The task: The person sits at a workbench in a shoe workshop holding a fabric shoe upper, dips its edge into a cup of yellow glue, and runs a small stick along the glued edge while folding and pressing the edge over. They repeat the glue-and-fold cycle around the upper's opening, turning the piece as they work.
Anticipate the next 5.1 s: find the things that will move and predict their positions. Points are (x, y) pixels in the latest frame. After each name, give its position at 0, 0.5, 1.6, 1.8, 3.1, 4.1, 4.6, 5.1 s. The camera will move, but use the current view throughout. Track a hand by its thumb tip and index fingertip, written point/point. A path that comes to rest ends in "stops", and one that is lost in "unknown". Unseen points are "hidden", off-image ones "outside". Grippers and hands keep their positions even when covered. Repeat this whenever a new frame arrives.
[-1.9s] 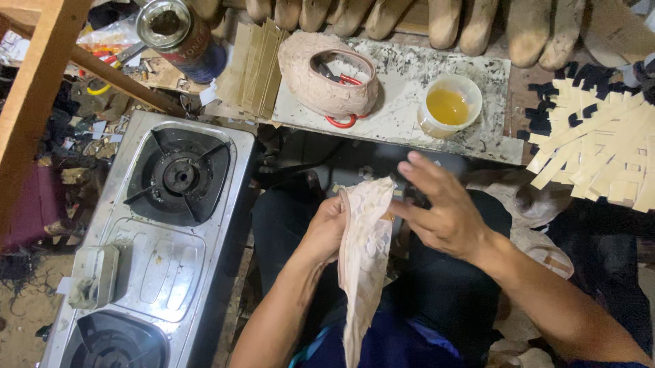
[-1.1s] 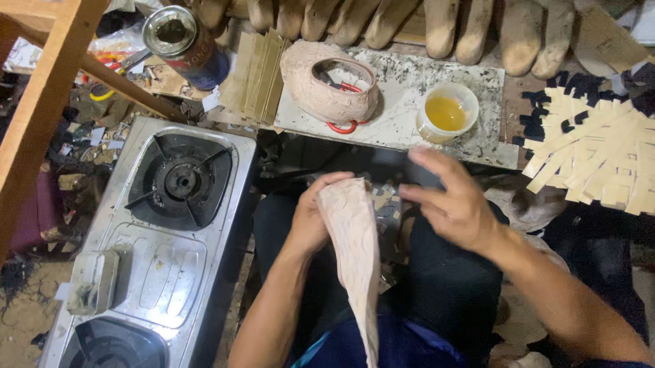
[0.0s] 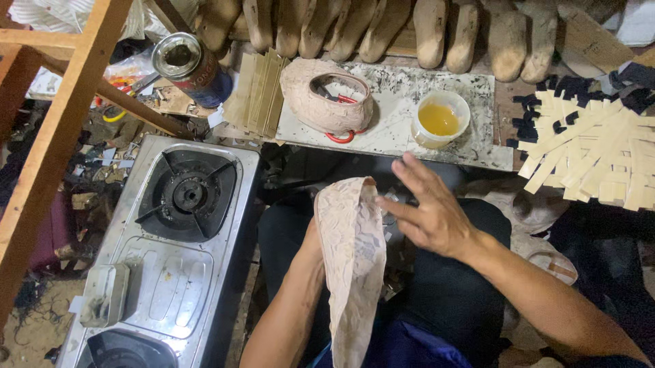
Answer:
pale pink lace shoe upper: (353, 261) (359, 256) (347, 232) (344, 242) (365, 240) (355, 238) (353, 240) (344, 237)
left hand: (353, 196)/(366, 186) (360, 199)/(370, 186) (339, 194)/(347, 184) (342, 195)/(348, 185) (366, 197)/(379, 195) (361, 202)/(376, 208) (360, 201)/(377, 206) (342, 191)/(362, 192)
right hand: (401, 218)/(377, 200) (404, 219)/(381, 209) (410, 149)/(425, 126) (420, 146)/(430, 144) (392, 216)/(386, 182) (400, 230)/(386, 207) (409, 221)/(388, 213) (402, 223)/(392, 207)

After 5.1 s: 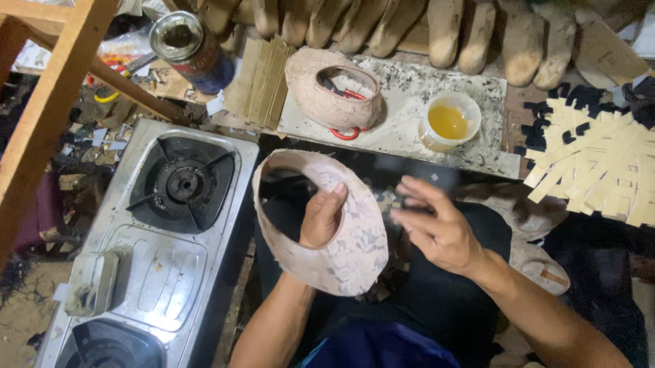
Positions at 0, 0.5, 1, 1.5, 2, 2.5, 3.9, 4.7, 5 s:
pale pink lace shoe upper: (343, 237) (350, 243) (350, 244) (350, 251) (345, 261) (342, 269) (345, 270) (333, 241) (341, 247)
left hand: (343, 190)/(363, 192) (360, 217)/(372, 228) (359, 216)/(376, 221) (364, 222)/(382, 228) (369, 232)/(382, 224) (369, 241)/(383, 234) (371, 237)/(384, 229) (333, 201)/(341, 199) (339, 207)/(344, 195)
right hand: (402, 226)/(394, 210) (415, 150)/(428, 122) (435, 197)/(430, 192) (409, 236)/(390, 228) (409, 239)/(396, 227) (413, 243)/(399, 244) (414, 224)/(401, 214) (431, 163)/(429, 145) (424, 151)/(443, 129)

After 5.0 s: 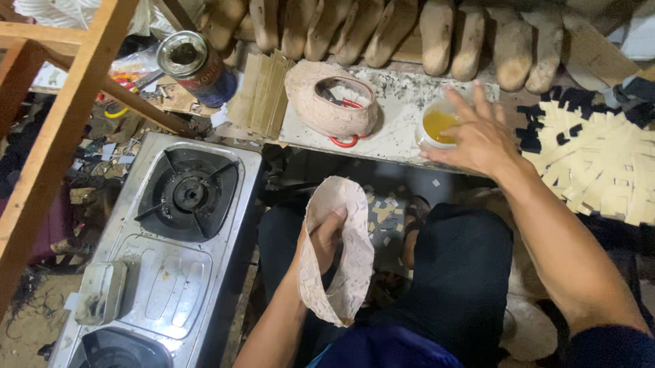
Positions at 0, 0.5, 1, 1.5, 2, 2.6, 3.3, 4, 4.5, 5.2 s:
pale pink lace shoe upper: (343, 251) (361, 250) (360, 253) (363, 247) (364, 245) (369, 251) (365, 234) (346, 227) (359, 234) (353, 225)
left hand: (340, 212)/(345, 201) (365, 215)/(370, 185) (364, 222)/(374, 194) (365, 208)/(372, 193) (367, 215)/(375, 211) (371, 221)/(378, 204) (367, 211)/(376, 213) (357, 211)/(365, 213) (374, 218)/(386, 219) (365, 204)/(370, 213)
right hand: (422, 156)/(440, 134) (401, 226)/(387, 206) (415, 218)/(392, 211) (391, 229)/(388, 190) (434, 151)/(448, 149) (400, 220)/(383, 203) (392, 225)/(387, 195) (435, 160)/(446, 157) (408, 218)/(387, 204) (404, 240)/(393, 222)

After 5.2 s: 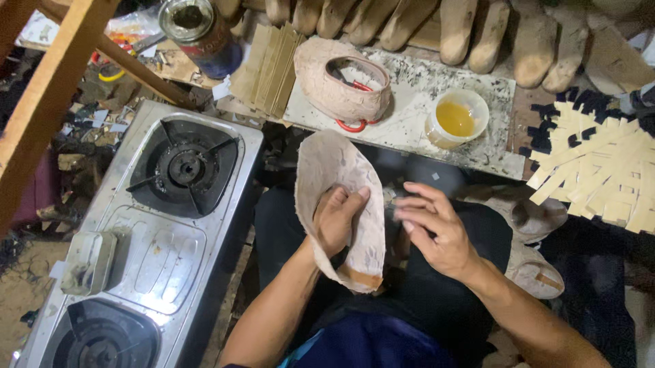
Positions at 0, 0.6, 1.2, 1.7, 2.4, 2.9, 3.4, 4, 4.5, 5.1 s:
pale pink lace shoe upper: (353, 213) (357, 201) (362, 203) (365, 203) (366, 204) (365, 204) (373, 207) (317, 202) (605, 224) (547, 333)
left hand: (366, 192)/(370, 202) (364, 209)/(372, 208) (366, 207)/(378, 202) (372, 208)/(384, 207) (375, 209)/(390, 209) (372, 205)/(386, 204) (382, 216)/(397, 214) (357, 203)/(363, 208) (354, 236)/(358, 209) (347, 229)/(352, 222)
right hand: (403, 231)/(395, 213) (444, 148)/(455, 134) (397, 226)/(384, 202) (401, 225)/(386, 208) (411, 219)/(390, 223) (412, 236)/(398, 221) (410, 219)/(397, 206) (379, 266)/(408, 214) (525, 273)/(583, 252) (551, 326)/(555, 326)

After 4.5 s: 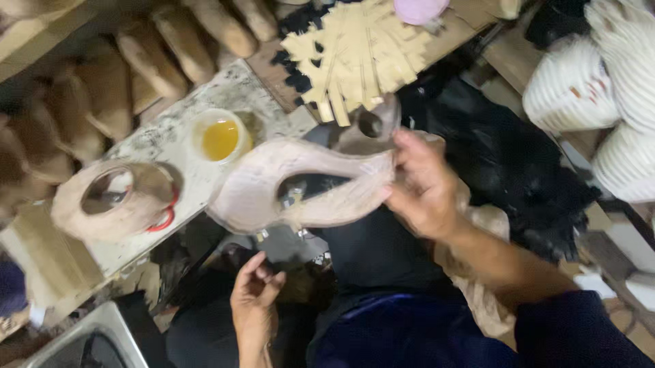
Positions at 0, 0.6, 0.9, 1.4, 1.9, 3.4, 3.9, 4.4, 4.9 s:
pale pink lace shoe upper: (302, 179) (447, 204) (442, 205) stops
pale pink lace shoe upper: (115, 202) (115, 202) (115, 202) (115, 202) (115, 202) (120, 174) (111, 196) (171, 223) (157, 350)
pale pink lace shoe upper: (113, 199) (113, 199) (113, 199) (113, 199) (113, 199) (121, 166) (114, 189) (175, 213) (140, 235)
left hand: (282, 276)/(264, 253) (275, 275)/(273, 265) (257, 278)/(262, 266) (258, 287)/(253, 244) (388, 309)/(348, 280) (157, 223)/(175, 225) (127, 244)/(147, 244) (188, 286)/(208, 282) outside
right hand: (388, 187)/(400, 134) (469, 171)/(475, 165) (466, 155)/(501, 150) (380, 195)/(374, 177) (319, 223)/(296, 219) (342, 187)/(327, 179) (324, 207)/(312, 198) (228, 222)/(206, 186) (202, 179)/(185, 137)

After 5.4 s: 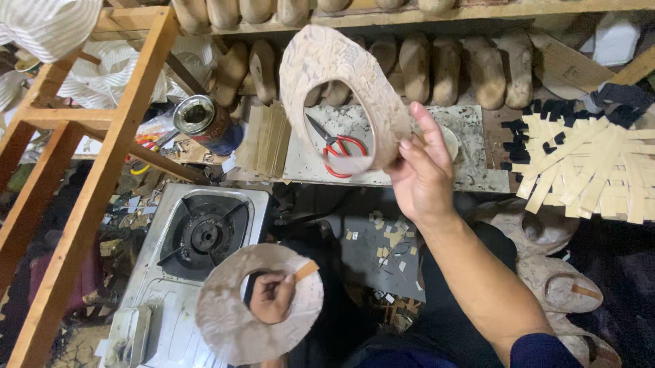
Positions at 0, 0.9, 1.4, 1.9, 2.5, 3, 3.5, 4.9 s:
pale pink lace shoe upper: (256, 307) (493, 271) (472, 270) (465, 247) (356, 324) (312, 320) (322, 292) (343, 279)
right hand: (406, 148)/(414, 107) (468, 261)/(459, 238) (470, 248)/(464, 230) (469, 244)/(462, 228) (422, 212)/(425, 185) (426, 172)/(436, 151) (418, 198)/(424, 191) (419, 244)/(399, 238)

